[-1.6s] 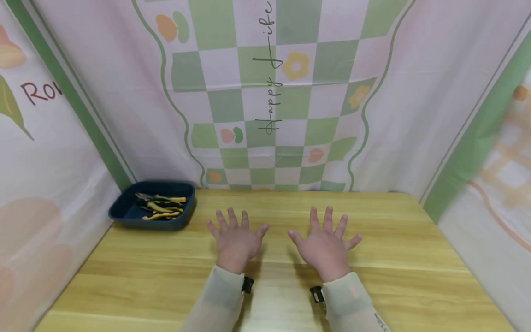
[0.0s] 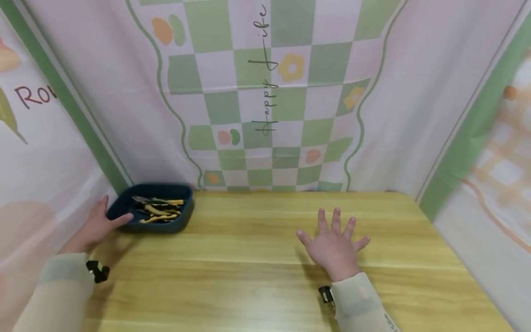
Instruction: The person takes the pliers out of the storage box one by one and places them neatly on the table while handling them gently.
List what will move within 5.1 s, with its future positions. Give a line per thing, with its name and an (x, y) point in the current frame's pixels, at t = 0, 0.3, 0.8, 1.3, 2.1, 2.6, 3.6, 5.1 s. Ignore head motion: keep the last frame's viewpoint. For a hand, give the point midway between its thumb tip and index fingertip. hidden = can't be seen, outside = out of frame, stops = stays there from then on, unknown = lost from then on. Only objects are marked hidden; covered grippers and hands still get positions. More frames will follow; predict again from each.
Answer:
dark blue storage box: (152, 208) (152, 208) (152, 208) (152, 207) (160, 209) (173, 212) (201, 223) (239, 246)
yellow and black combination pliers: (156, 219) (156, 219) (156, 219) (156, 218) (163, 220) (176, 224) (204, 236) (242, 265)
green and yellow pliers: (153, 206) (153, 206) (153, 206) (153, 205) (160, 206) (172, 209) (201, 219) (238, 241)
left hand: (130, 204) (131, 204) (131, 205) (131, 208) (139, 210) (152, 214) (180, 226) (212, 238)

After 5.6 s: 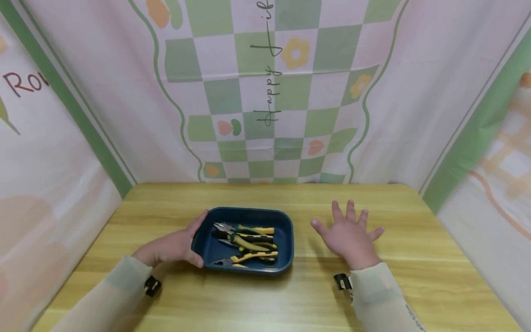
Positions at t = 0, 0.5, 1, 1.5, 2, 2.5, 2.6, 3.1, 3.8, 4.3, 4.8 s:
dark blue storage box: (243, 241) (252, 249) (268, 259) (273, 261) stops
yellow and black combination pliers: (246, 259) (256, 270) (271, 281) (276, 284) stops
green and yellow pliers: (241, 236) (250, 244) (264, 254) (269, 254) stops
left hand: (217, 235) (222, 245) (236, 254) (239, 262) (241, 259) stops
right hand: (335, 211) (337, 212) (341, 213) (350, 213) (351, 213) (348, 207) (346, 204) (325, 203) (307, 243) (307, 269) (310, 274)

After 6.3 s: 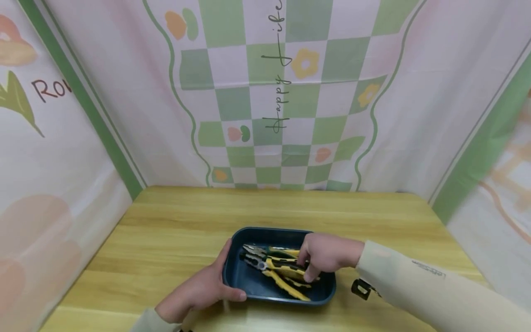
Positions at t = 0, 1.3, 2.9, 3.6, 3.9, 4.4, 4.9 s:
yellow and black combination pliers: (280, 275) (331, 220) (366, 254) (358, 250) (357, 250) (361, 254) (369, 257)
right hand: (311, 275) (358, 241) (400, 274) (365, 245) (362, 251) (365, 252) (375, 256)

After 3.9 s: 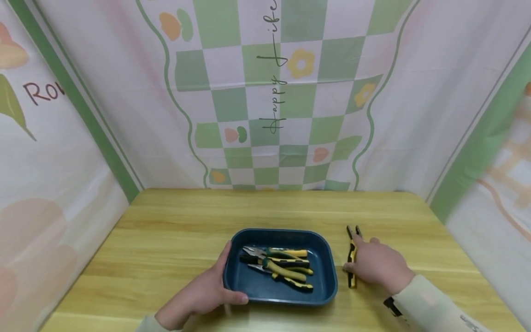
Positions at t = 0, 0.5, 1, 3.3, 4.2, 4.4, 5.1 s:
yellow and black combination pliers: (355, 250) (359, 254) (367, 256) (454, 264) (454, 255) stops
right hand: (360, 251) (364, 251) (373, 256) (454, 245) (361, 210) (339, 216) (298, 251)

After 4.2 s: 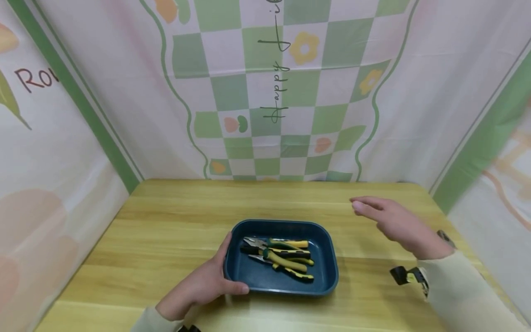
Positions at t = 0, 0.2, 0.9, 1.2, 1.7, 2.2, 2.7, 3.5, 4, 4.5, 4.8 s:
green and yellow pliers: (275, 251) (275, 251) (275, 251) (275, 251) (275, 251) (275, 252) (274, 253) (273, 255) (273, 252) (282, 231) (302, 215)
right hand: (364, 203) (341, 209) (298, 243) (295, 245) (291, 254) (289, 255) (291, 257) (303, 254) (309, 248) (316, 239) (330, 230)

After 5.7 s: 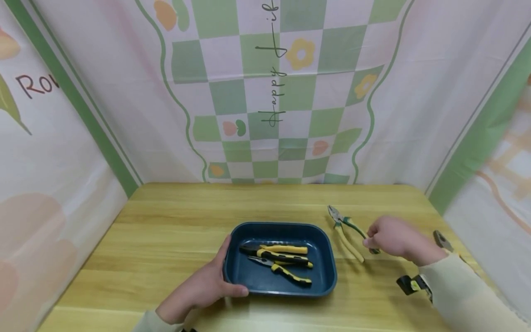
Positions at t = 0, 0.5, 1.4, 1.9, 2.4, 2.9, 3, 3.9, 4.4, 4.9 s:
green and yellow pliers: (350, 233) (350, 248) (358, 255) (364, 255) (408, 257) (425, 257) (425, 257) hidden hidden (425, 256)
right hand: (379, 244) (379, 260) (363, 261) (370, 263) (407, 262) (423, 259) (423, 258) (411, 238) (353, 209) (296, 225)

